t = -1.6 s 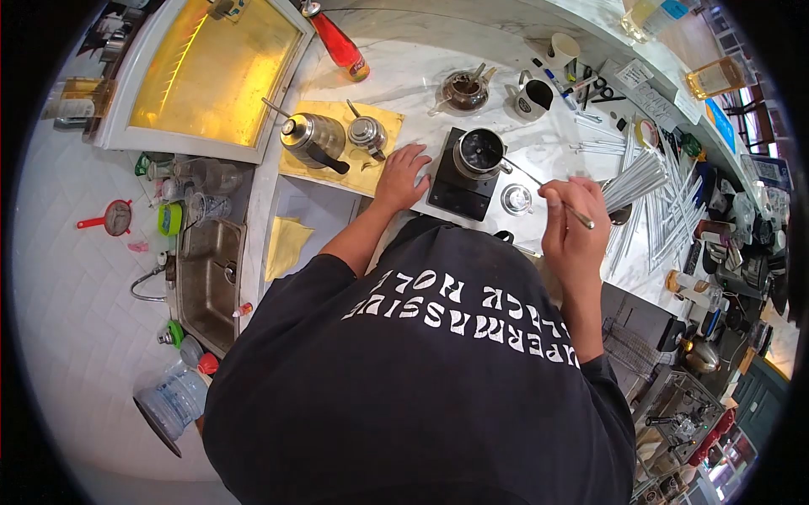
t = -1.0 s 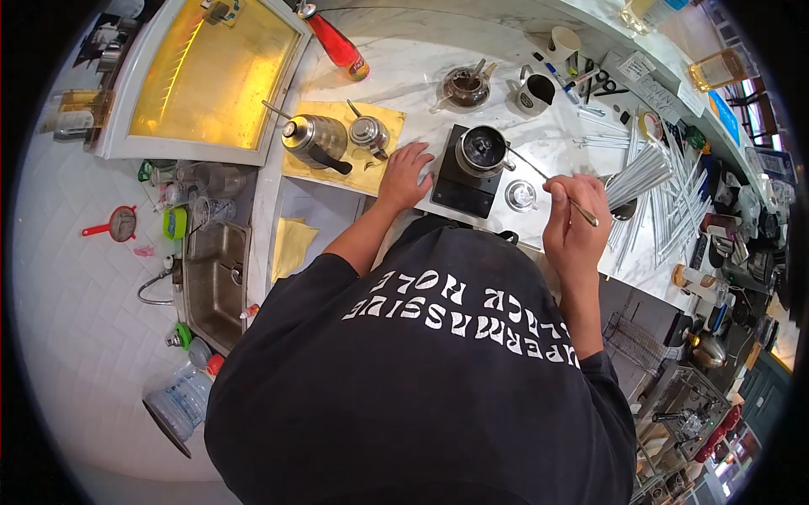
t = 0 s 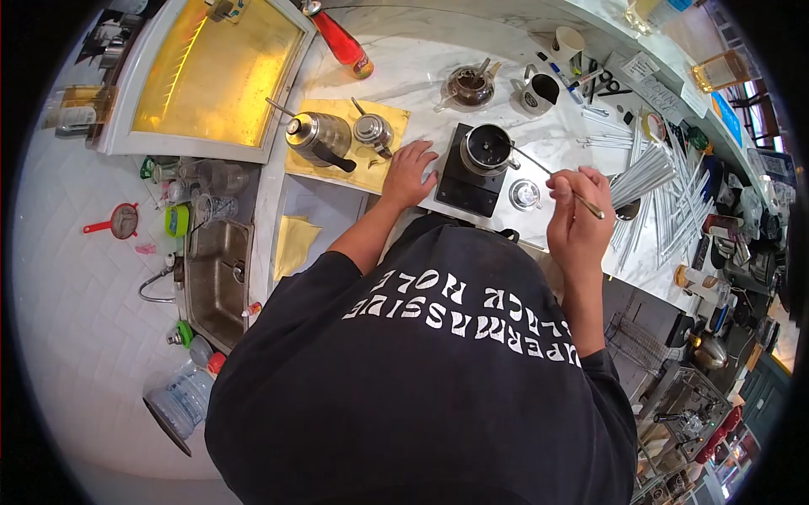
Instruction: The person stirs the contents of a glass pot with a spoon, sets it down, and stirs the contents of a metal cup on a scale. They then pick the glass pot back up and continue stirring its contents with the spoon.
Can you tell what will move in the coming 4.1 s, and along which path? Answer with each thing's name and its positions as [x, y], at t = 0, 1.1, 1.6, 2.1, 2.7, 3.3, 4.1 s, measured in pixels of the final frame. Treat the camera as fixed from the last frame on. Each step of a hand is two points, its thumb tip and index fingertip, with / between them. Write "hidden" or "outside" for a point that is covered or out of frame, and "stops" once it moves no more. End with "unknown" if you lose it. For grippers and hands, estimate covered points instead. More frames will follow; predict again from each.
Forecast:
long twisted metal bar spoon: [544, 168] [546, 173] [536, 179] [545, 175] [541, 180] [573, 182] [572, 114]
right hand: [554, 179]/[554, 181] [558, 183]/[559, 185] [550, 189]/[547, 191] [558, 186]/[557, 188] [558, 193]/[555, 196] [630, 218]/[611, 207] [587, 124]/[581, 120]

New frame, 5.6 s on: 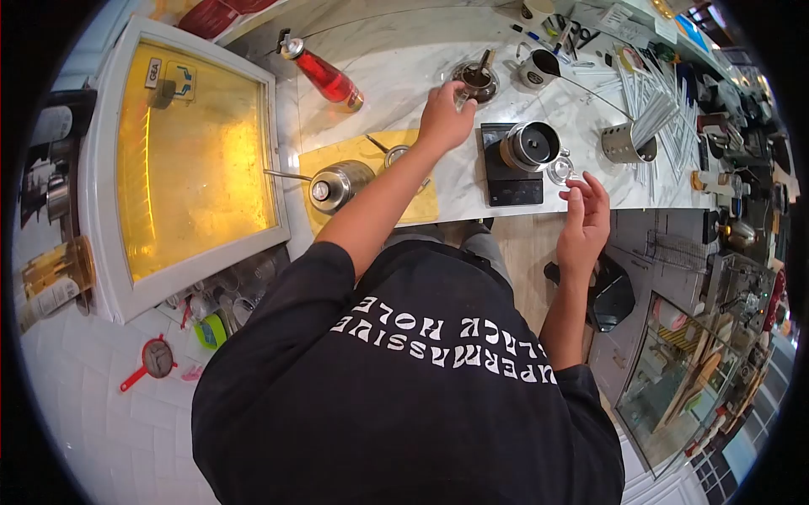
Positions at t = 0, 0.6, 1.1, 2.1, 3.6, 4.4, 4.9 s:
round glass pot: [475, 83] [476, 84] [467, 82] [429, 174] [503, 152] [519, 115] [588, 142]
short metal spoon: [483, 63] [483, 63] [483, 63] [483, 182] [546, 169] [592, 141] [584, 172]
left hand: [473, 103]/[457, 87] [465, 94]/[460, 104] [452, 97]/[457, 119] [412, 218]/[409, 232] [480, 197]/[480, 200] [495, 148]/[494, 166] [567, 185]/[569, 183]

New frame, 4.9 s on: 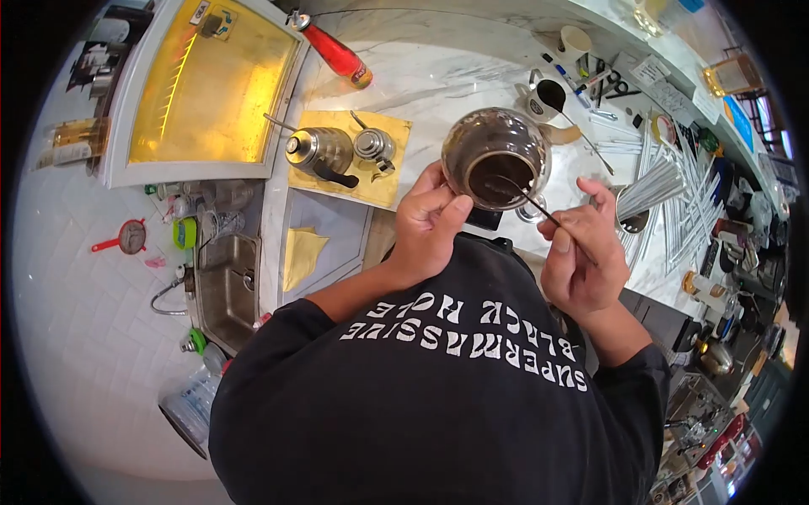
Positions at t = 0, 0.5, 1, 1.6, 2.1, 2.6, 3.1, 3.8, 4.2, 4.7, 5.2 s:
round glass pot: [496, 158] [491, 152] [497, 142] [438, 122] [469, 134] [485, 149] [480, 145] [452, 127] [474, 141] [486, 153] [471, 142]
short metal spoon: [541, 211] [524, 199] [539, 189] [533, 169] [563, 190] [515, 191] [534, 178] [521, 179] [545, 180] [520, 190] [558, 166]
left hand: [465, 199]/[476, 200] [466, 201]/[474, 193] [473, 187]/[483, 181] [430, 159]/[439, 165] [450, 175]/[456, 179] [463, 195]/[471, 179] [461, 191]/[469, 173] [442, 164]/[445, 173] [458, 182]/[463, 176] [464, 198]/[471, 184] [456, 183]/[461, 175]
right hand: [553, 226]/[558, 215] [530, 209]/[541, 194] [558, 197]/[568, 181] [545, 183]/[550, 175] [590, 207]/[594, 193] [525, 199]/[529, 186] [548, 183]/[549, 170] [540, 189]/[537, 182] [568, 197]/[571, 185] [529, 200]/[531, 188] [593, 182]/[586, 165]

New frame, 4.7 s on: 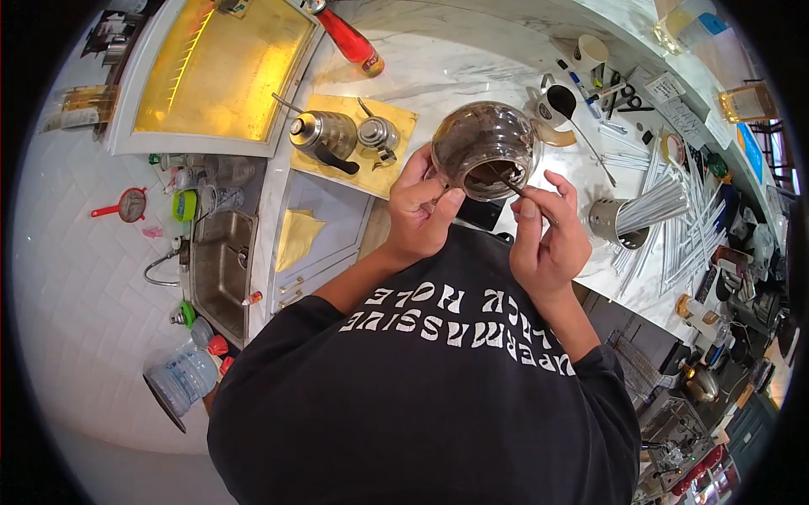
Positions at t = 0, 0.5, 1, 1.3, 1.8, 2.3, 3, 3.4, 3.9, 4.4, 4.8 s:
round glass pot: [485, 150] [472, 138] [446, 125] [451, 130] [478, 145] [481, 145] [447, 125] [445, 126] [477, 139] [476, 142] [454, 127]
short metal spoon: [520, 192] [561, 173] [516, 171] [563, 172] [508, 180] [514, 173] [553, 164] [536, 155] [508, 169] [517, 166] [558, 165]
left hand: [458, 193]/[467, 180] [452, 177]/[459, 170] [433, 161]/[439, 167] [438, 167]/[440, 175] [456, 185]/[464, 171] [459, 184]/[466, 173] [437, 158]/[440, 174] [433, 158]/[436, 176] [455, 174]/[458, 181] [456, 176]/[460, 178] [441, 162]/[447, 168]
right hand: [524, 201]/[526, 189] [592, 189]/[586, 172] [527, 178]/[529, 167] [568, 195]/[575, 184] [511, 186]/[514, 174] [515, 180]/[517, 168] [572, 177]/[571, 164] [543, 177]/[546, 165] [518, 182]/[519, 172] [528, 177]/[530, 163] [579, 181]/[580, 167]

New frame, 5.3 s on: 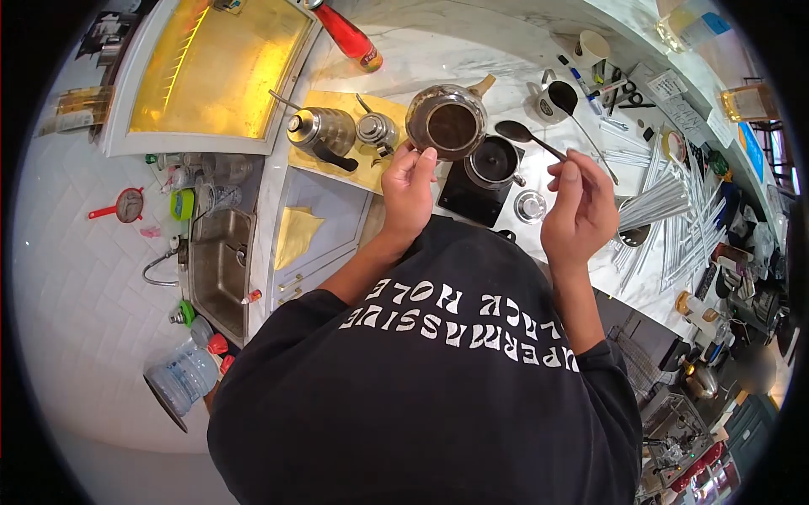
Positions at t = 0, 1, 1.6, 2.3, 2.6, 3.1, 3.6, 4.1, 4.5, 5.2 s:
long twisted metal bar spoon: [590, 139] [590, 139] [588, 128] [594, 204] [502, 242] [462, 235] [440, 227] [458, 218] stops
round glass pot: [446, 122] [472, 85] stops
short metal spoon: [545, 145] [479, 68] stops
left hand: [431, 153]/[440, 164] [457, 89]/[463, 106] [457, 92]/[454, 108] [440, 157]/[432, 143] [435, 185]/[437, 167] stops
right hand: [557, 163]/[561, 150] [564, 179]/[573, 171] [587, 154]/[585, 143] [610, 298]/[614, 277] [540, 299]/[544, 289] [521, 270]/[518, 260] [511, 267]/[508, 254] [519, 271]/[517, 260] [517, 269]/[513, 256] [513, 269]/[509, 258]

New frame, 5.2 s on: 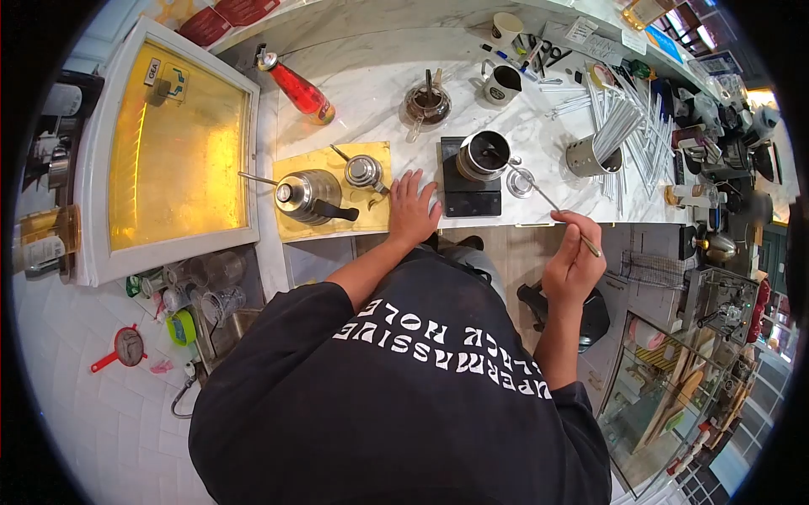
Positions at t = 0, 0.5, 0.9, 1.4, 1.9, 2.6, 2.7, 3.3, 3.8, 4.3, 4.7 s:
right hand: [565, 222]/[558, 215] [557, 211]/[552, 204] [560, 213]/[555, 206] [560, 217]/[553, 211] [559, 203]/[554, 200] [570, 211]/[564, 207] [562, 215]/[556, 209] [567, 211]/[562, 207] [560, 212]/[553, 208] [563, 209]/[556, 203] [567, 212]/[561, 207]

